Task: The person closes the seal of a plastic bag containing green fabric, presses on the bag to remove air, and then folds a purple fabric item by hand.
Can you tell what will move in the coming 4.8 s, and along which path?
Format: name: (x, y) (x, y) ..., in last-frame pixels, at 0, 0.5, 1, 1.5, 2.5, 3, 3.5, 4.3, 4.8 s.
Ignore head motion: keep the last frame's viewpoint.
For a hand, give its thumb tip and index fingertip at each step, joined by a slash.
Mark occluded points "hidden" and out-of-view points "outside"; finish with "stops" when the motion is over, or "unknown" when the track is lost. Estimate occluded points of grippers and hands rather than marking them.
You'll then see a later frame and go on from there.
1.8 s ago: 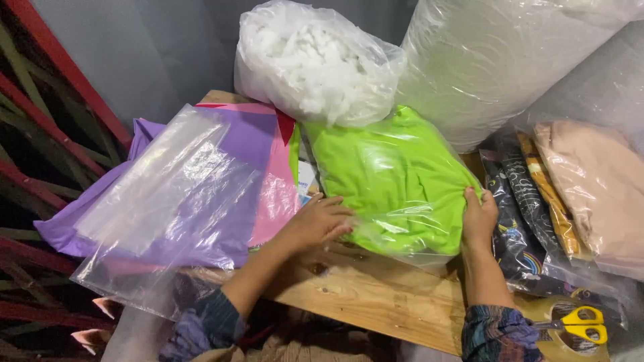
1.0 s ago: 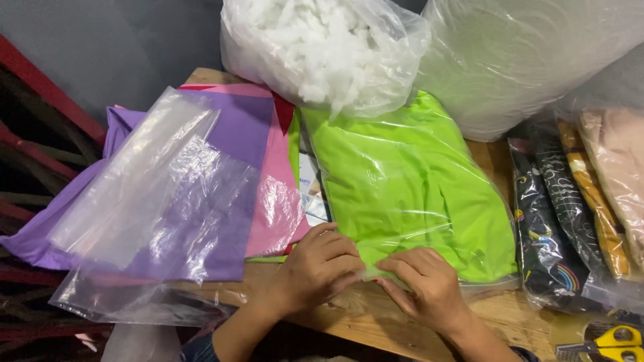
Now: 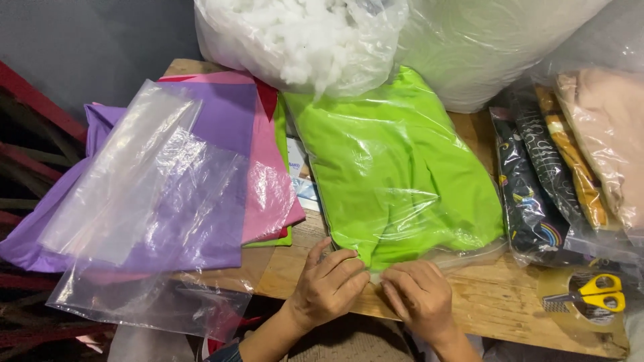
left hand: (362, 273)/(364, 276) (356, 277)/(359, 283) (357, 280)/(362, 286) (371, 287)/(361, 288) (364, 290)/(356, 293) (363, 291)/(356, 292) (361, 288)/(354, 294) (359, 293)/(354, 296) (363, 287)/(356, 292)
right hand: (384, 278)/(386, 277) (380, 286)/(382, 283) (381, 288)/(382, 287) (374, 289)/(377, 287) (370, 292)/(373, 282) (370, 293)/(375, 282) (375, 291)/(379, 280) (371, 291)/(376, 289) (372, 291)/(376, 291)

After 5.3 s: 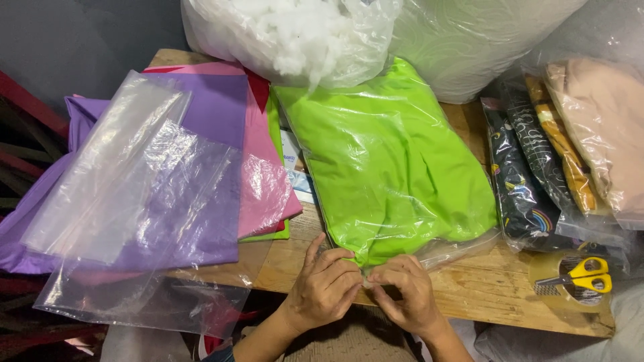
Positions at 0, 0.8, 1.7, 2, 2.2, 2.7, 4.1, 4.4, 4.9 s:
clear plastic bag with green fabric: (386, 165) (384, 167) (386, 170) (386, 171) (385, 172) (384, 173) (384, 181) stops
left hand: (362, 278)/(358, 280) (357, 282)/(350, 285) (363, 282)/(356, 282) (362, 279)/(354, 286) (355, 282)/(352, 287) (362, 298)/(352, 294) (349, 275)/(347, 292) stops

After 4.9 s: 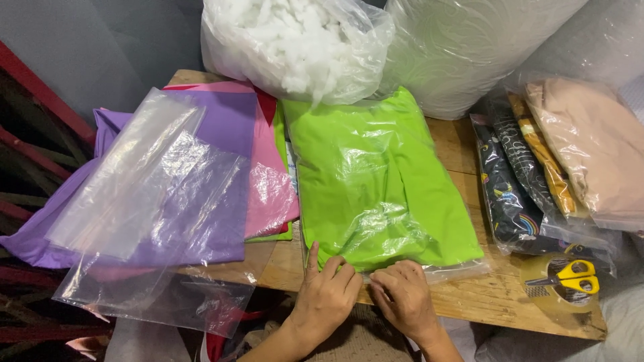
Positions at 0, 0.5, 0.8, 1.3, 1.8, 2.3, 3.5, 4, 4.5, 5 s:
left hand: (349, 270)/(348, 291) (344, 270)/(344, 282) (349, 279)/(346, 286) (356, 279)/(350, 285) (355, 282)/(349, 280) (350, 280)/(347, 279) (348, 280)/(343, 278) (345, 277)/(341, 278) (348, 277)/(344, 278) (352, 279)/(348, 278)
right hand: (372, 281)/(374, 279) (376, 277)/(381, 271) (386, 277)/(389, 265) (374, 278)/(376, 276) (367, 279)/(369, 276) (364, 279)/(365, 277) stops

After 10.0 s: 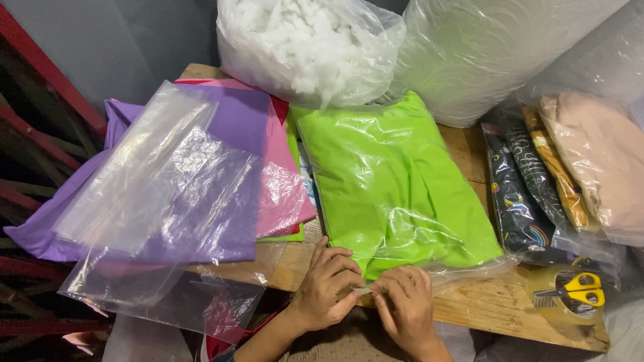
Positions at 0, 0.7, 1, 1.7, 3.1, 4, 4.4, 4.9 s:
left hand: (364, 290)/(360, 286) (363, 288)/(358, 288) (362, 288)/(358, 289) (360, 288)/(357, 288) (363, 289)/(365, 284) (364, 284)/(369, 281) (355, 272)/(356, 290) (343, 267)/(346, 280)
right hand: (374, 289)/(377, 287) (372, 290)/(377, 288) (371, 290)/(374, 287) (374, 290)/(374, 293) (374, 291)/(376, 289) (375, 292)/(377, 286) (379, 284)/(381, 282) (394, 284)/(400, 276)

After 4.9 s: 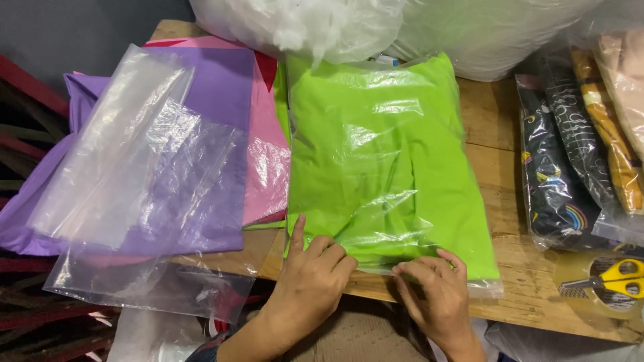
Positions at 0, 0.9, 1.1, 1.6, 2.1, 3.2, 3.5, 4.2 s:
left hand: (337, 261)/(340, 275) (349, 271)/(342, 284) (347, 272)/(340, 285) (347, 270)/(338, 288) (343, 275)/(333, 288) (333, 272)/(329, 286) stops
right hand: (396, 274)/(403, 269) (380, 280)/(384, 273) (378, 279)/(382, 276) (369, 278)/(373, 279) (365, 279)/(370, 277) (356, 281)/(359, 275) (355, 282)/(356, 282) (352, 281)/(355, 282)

